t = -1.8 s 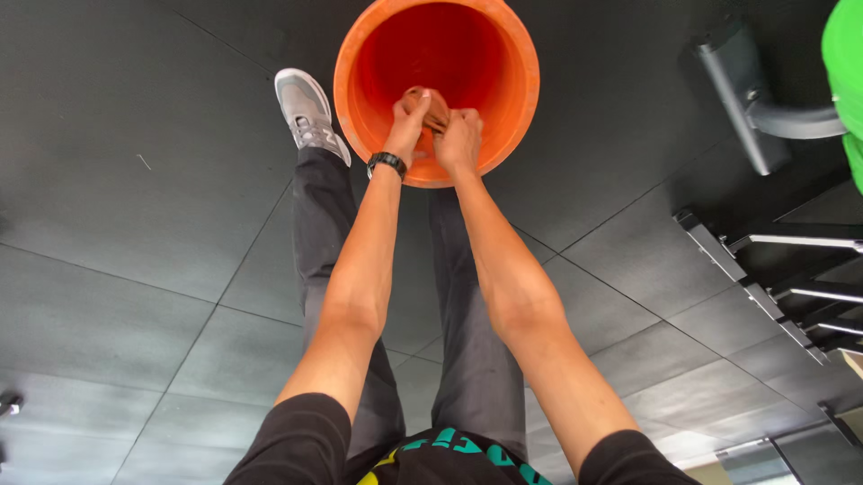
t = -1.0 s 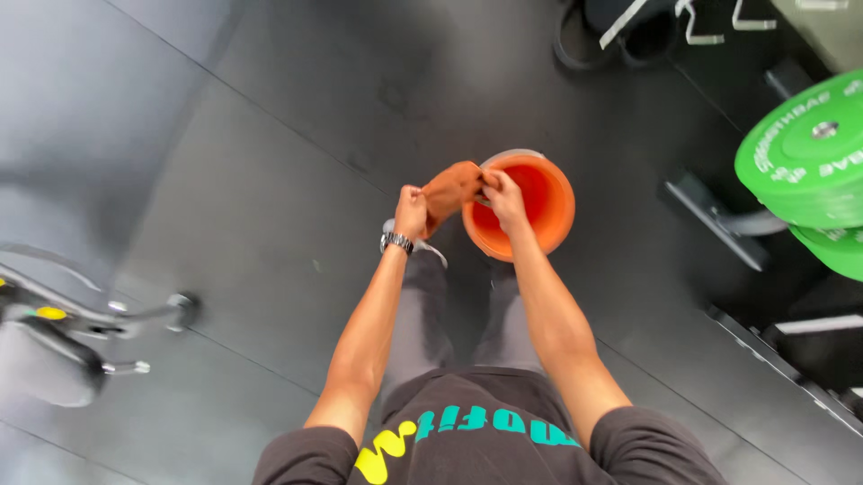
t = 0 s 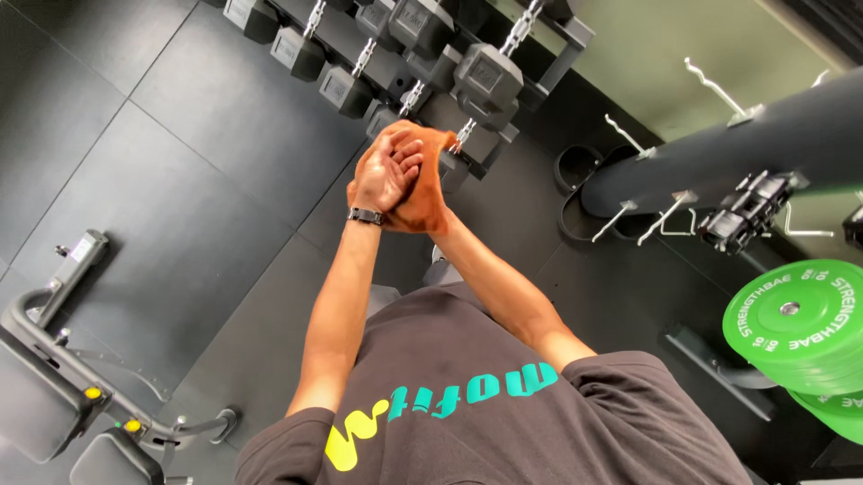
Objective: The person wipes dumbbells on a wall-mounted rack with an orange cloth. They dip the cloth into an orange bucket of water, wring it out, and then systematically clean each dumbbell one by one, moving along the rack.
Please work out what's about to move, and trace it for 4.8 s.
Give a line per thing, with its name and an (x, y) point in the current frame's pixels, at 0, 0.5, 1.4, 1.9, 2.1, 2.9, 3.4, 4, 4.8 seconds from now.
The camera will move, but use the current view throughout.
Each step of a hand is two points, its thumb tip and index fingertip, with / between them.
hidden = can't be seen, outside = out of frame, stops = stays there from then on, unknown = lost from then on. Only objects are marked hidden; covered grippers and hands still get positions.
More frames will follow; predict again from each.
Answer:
orange cloth: (419, 182) (424, 84) outside outside outside outside (538, 1) outside outside
left hand: (382, 134)/(406, 132) (409, 60)/(394, 41) outside outside outside outside outside outside (498, 23)/outside
right hand: (421, 152)/(403, 150) (440, 65)/(415, 52) (524, 1)/outside outside outside outside outside outside outside

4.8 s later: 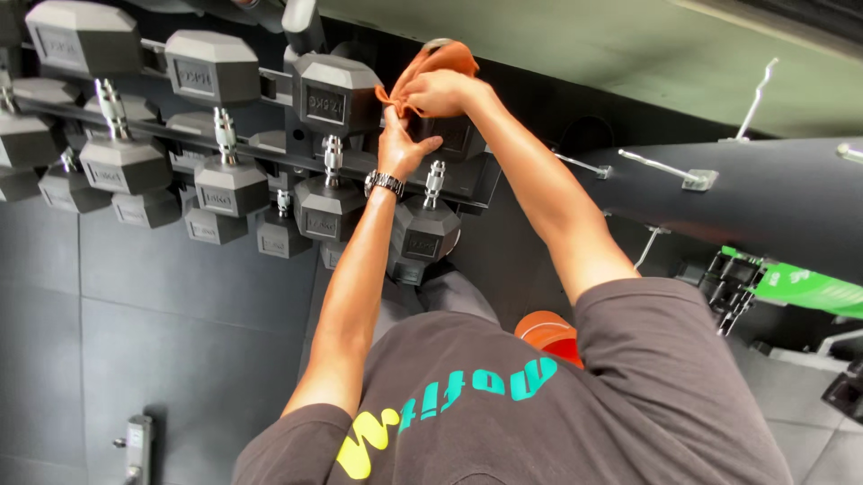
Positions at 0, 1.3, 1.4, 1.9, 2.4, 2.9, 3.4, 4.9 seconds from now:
orange cloth: (434, 65) (436, 157) (432, 169) (418, 167) (403, 153) (407, 146) (398, 159) (462, 190)
left hand: (436, 141)/(400, 108) (415, 170)/(423, 171) (412, 171)/(422, 168) (408, 186)/(404, 168) (402, 146)/(398, 133) (393, 146)/(390, 131) (390, 204)/(393, 209) (408, 201)/(412, 201)
right hand: (405, 93)/(394, 88) (423, 182)/(422, 170) (427, 198)/(420, 179) (407, 200)/(401, 178) (416, 156)/(421, 150) (410, 145)/(428, 140) (392, 192)/(389, 174) (438, 210)/(453, 189)

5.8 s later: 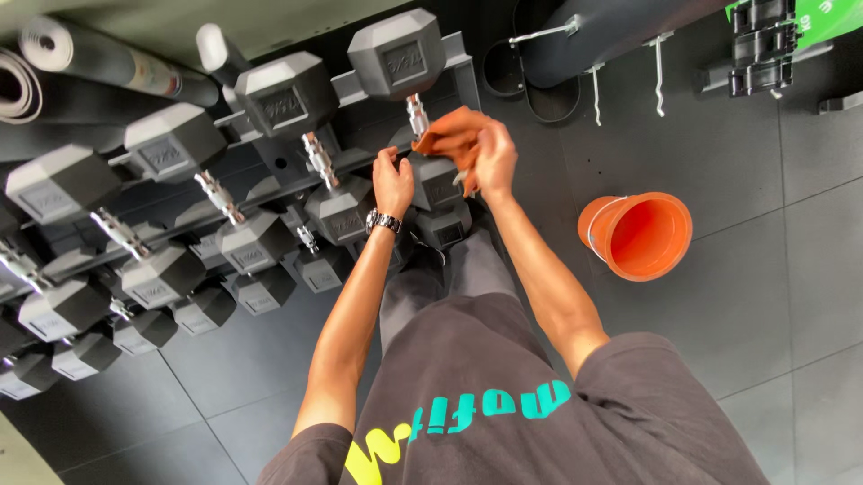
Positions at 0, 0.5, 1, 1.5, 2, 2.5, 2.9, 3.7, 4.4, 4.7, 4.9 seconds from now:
orange cloth: (456, 139) (495, 61) outside (351, 17) (372, 32) (383, 22) (358, 15) (294, 30) (285, 32) (278, 28) (297, 40)
left hand: (406, 158)/(393, 147) (420, 108)/(392, 88) (402, 133)/(370, 124) (441, 135)/(408, 121) (449, 124)/(418, 106) (453, 115)/(420, 94) (457, 108)/(438, 108) (387, 90)/(358, 88) (374, 98)/(356, 90) (382, 99)/(360, 91) (381, 102)/(351, 92)
right hand: (482, 129)/(475, 118) (508, 54)/(499, 41) outside (355, 48)/(346, 57) (393, 93)/(384, 85) (394, 55)/(376, 47) outside (334, 94)/(305, 62) (267, 55)/(267, 38) (298, 67)/(274, 29) (283, 15)/outside

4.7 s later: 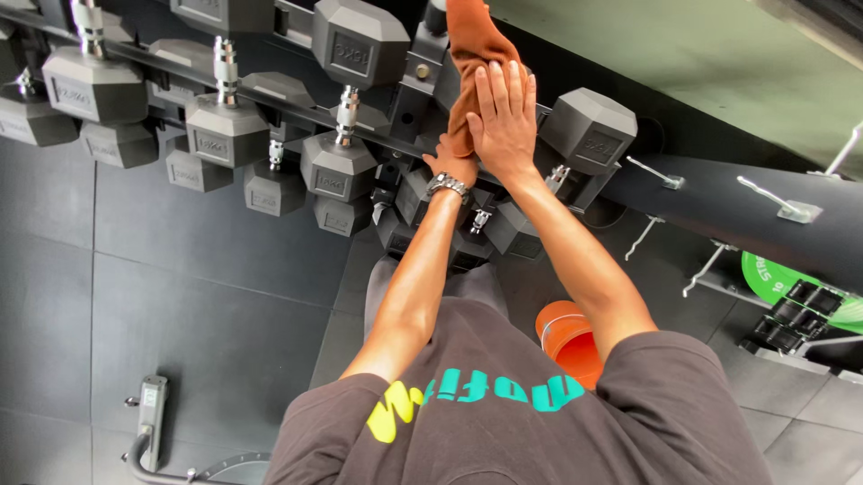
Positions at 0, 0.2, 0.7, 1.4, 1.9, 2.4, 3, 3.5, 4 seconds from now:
orange cloth: (477, 61) (466, 67) (481, 57) (495, 90) (505, 104) (465, 91) (487, 55) (463, 56) (483, 100)
left hand: (474, 151)/(459, 128) (470, 152)/(452, 123) (470, 153)/(453, 123) (467, 146)/(453, 116) (449, 159)/(441, 127) (455, 164)/(444, 139) (451, 159)/(435, 124) (467, 152)/(445, 123) (482, 111)/(487, 95)
right hand: (462, 101)/(476, 60) (476, 43)/(482, 26) (496, 54)/(508, 29) (502, 39)/(508, 33) (532, 83)/(522, 60) (439, 72)/(446, 79) (439, 78)/(441, 62) (439, 99)/(449, 73) (515, 80)/(532, 61)

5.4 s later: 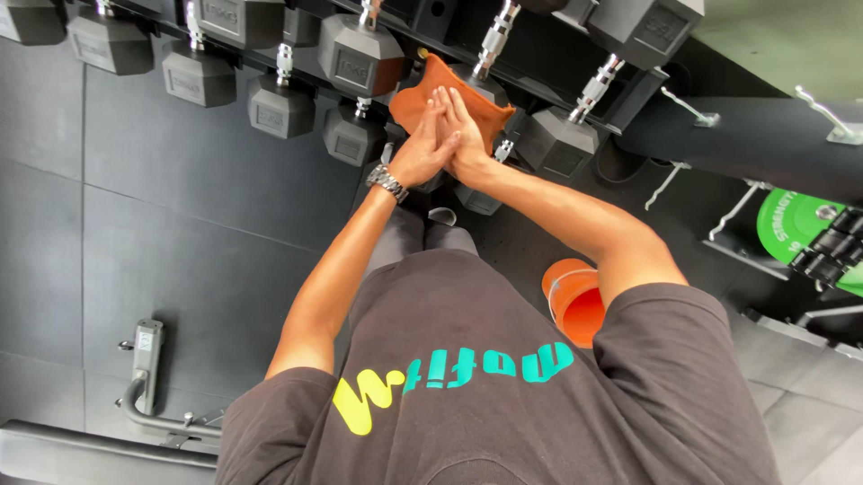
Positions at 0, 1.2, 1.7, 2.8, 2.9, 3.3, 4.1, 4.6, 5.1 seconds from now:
orange cloth: (448, 110) (439, 87) (457, 139) (459, 107) (450, 118) (449, 121) (464, 154) (501, 139) (527, 129)
left hand: (456, 133)/(441, 102) (447, 116)/(443, 86) (455, 88)/(446, 85) (464, 52)/(455, 22) (475, 48)/(457, 19) (471, 54)/(443, 14) (484, 40)/outside (509, 68)/(504, 49) (511, 63)/(511, 55)
right hand: (444, 139)/(435, 101) (455, 112)/(472, 87) (462, 84)/(459, 87) (461, 121)/(483, 111) (454, 131)/(478, 121) (461, 141)/(475, 129) (480, 150)/(477, 122) (536, 134)/(542, 124) (564, 134)/(568, 130)

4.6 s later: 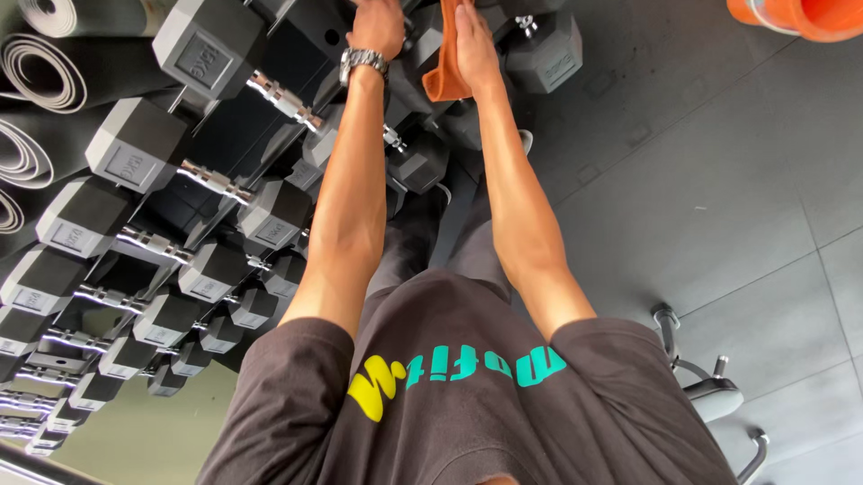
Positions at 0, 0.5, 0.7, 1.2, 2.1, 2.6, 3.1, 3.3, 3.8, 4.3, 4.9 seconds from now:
orange cloth: (446, 61) (436, 41) (453, 77) (400, 113) (403, 104) (390, 96) (420, 77) (416, 119) (419, 97) (392, 102) (306, 13)
left hand: (393, 0)/outside (369, 18)/(364, 12) (340, 91)/(329, 90) (353, 60)/(328, 68) (325, 73)/(321, 82) (345, 100)/(330, 99) (359, 21)/(335, 20) (354, 27)/(333, 27) (366, 49)/(343, 50) (388, 51)/(370, 34) (393, 59)/(388, 45)
right hand: (462, 18)/outside (462, 1)/outside (452, 111)/(451, 97) (399, 128)/(403, 96) (409, 161)/(383, 143) (405, 150)/(378, 128) (447, 88)/(432, 69) (437, 103)/(406, 86) (404, 90)/(414, 64) (371, 66)/(374, 66) (274, 66)/(255, 51)

